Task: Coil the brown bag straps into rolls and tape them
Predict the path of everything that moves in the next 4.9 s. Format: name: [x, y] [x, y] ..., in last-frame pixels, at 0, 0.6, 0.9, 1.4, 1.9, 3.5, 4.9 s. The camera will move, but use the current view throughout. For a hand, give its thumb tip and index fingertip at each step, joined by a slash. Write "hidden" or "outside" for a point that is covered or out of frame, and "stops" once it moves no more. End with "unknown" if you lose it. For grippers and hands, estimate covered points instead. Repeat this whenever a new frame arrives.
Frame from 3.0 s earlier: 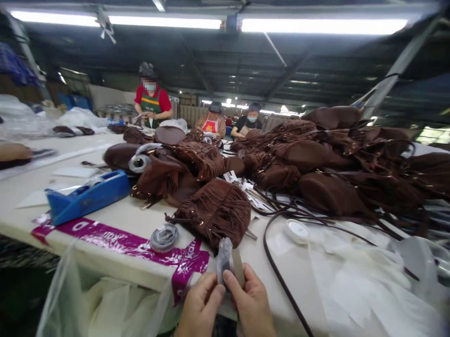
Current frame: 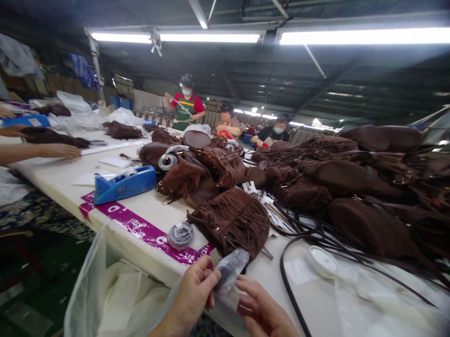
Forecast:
plastic-wrapped coiled strap: [230, 272] [219, 275] [217, 268] [219, 274] [222, 267] [246, 253] hidden
small paper strip: [214, 258] [218, 261] [215, 264] [218, 270] [218, 269] [240, 261] hidden

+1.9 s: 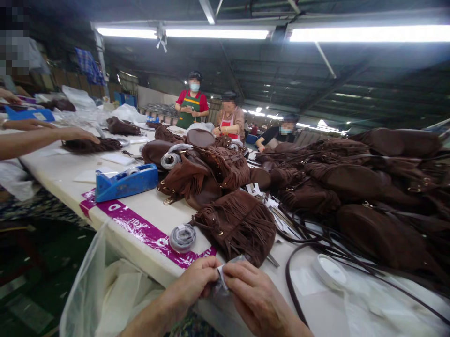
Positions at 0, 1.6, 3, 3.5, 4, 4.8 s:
plastic-wrapped coiled strap: [226, 275] [250, 260] hidden hidden [270, 261] [265, 260]
small paper strip: [221, 277] [246, 268] hidden hidden [270, 268] [265, 264]
piece of clear tape: hidden hidden hidden outside outside [271, 266]
right hand: [232, 290]/[221, 292] [253, 280]/[255, 286] outside outside unknown

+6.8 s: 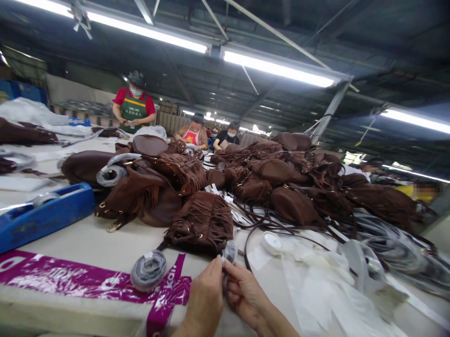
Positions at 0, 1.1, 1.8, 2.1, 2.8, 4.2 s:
brown fringed drawstring bag: [202, 224] [208, 222] [206, 218] [205, 219] [210, 220] [211, 219]
left hand: [217, 274]/[225, 262] [190, 239]/[193, 239] [185, 241]/[184, 249] [189, 240]/[190, 245] [193, 246]/[192, 254] [189, 247]/[191, 251]
right hand: [224, 259]/[229, 268] [202, 255]/[199, 228] [198, 234]/[189, 220] [199, 232]/[190, 218] [178, 243]/[180, 231] [195, 229]/[178, 221]

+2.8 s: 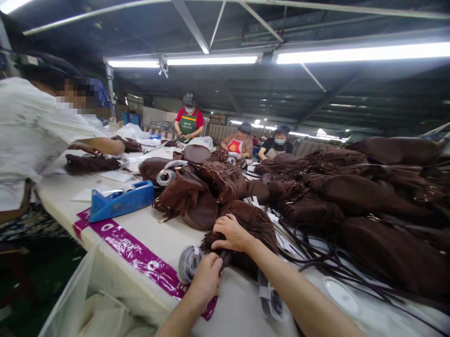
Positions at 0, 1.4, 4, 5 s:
left hand: [224, 257]/[222, 265] [219, 256]/[221, 261] [227, 256]/[224, 256] [222, 271]/[220, 268]
right hand: [210, 249]/[213, 237] [229, 240]/[212, 226] unknown

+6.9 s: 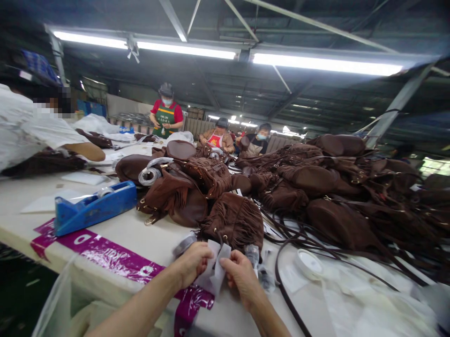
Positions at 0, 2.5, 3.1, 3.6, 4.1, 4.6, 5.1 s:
white tissue wrapping sheet: [215, 267] [227, 268] [219, 274] [218, 269] stops
piece of clear tape: hidden [422, 312] [225, 268] [229, 271] [228, 263] [227, 253] [230, 257]
left hand: [213, 258]/[218, 255] [239, 262]/[231, 265] [227, 269]/[223, 269] [226, 257]/[221, 266] [230, 257]/[225, 269] [230, 256]/[225, 265] [225, 252]/[222, 265]
right hand: [219, 257]/[226, 263] [395, 302]/[404, 321] [228, 272]/[233, 280] [233, 279]/[236, 283] [235, 267]/[231, 270] [237, 261]/[230, 248] [232, 284]/[236, 259]

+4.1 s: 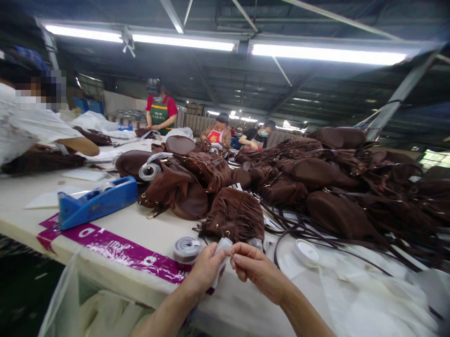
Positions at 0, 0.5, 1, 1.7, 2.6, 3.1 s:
piece of clear tape: [229, 252] [227, 243] [230, 247] [227, 254] [227, 265] [236, 263]
left hand: [230, 247]/[226, 258] [230, 245]/[225, 254] [226, 242]/[223, 254] [225, 242]/[218, 250] [227, 247]/[221, 255] [227, 247]/[223, 256]
right hand: [235, 255]/[231, 258] [237, 249]/[230, 238] [232, 271]/[236, 248] [225, 286]/[223, 270] [231, 268]/[228, 280] [245, 267]/[238, 268]

